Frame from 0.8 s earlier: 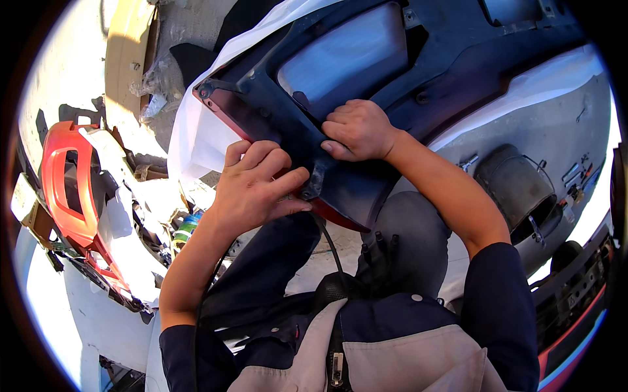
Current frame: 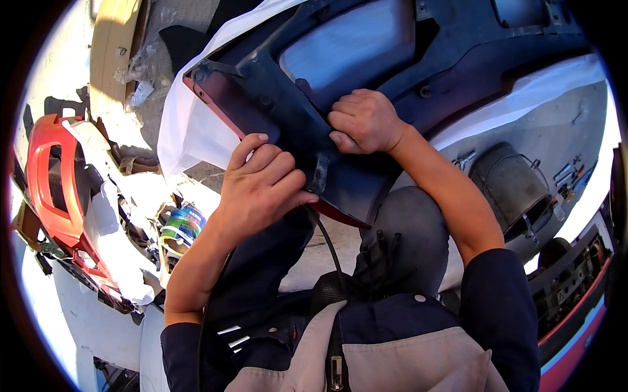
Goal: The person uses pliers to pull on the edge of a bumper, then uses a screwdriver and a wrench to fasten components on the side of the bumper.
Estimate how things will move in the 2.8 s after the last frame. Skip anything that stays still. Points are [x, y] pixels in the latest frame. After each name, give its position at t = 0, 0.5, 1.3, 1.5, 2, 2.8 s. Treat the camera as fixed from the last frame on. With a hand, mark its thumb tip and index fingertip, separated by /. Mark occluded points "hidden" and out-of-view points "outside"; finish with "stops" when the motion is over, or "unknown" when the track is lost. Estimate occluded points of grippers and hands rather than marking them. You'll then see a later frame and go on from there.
red car bumper with black inner frame: [422, 69] [417, 75] [437, 88] [446, 87] [436, 78] [436, 81]
left hand: [307, 197]/[289, 185] [312, 200]/[291, 187] [307, 194]/[289, 175] [313, 194]/[295, 169] [310, 191]/[297, 166] [303, 183]/[294, 167]
right hand: [334, 135]/[345, 123] [331, 134]/[342, 124] [338, 192]/[353, 185] [320, 194]/[336, 192] [315, 182]/[336, 189] [317, 185]/[327, 188]

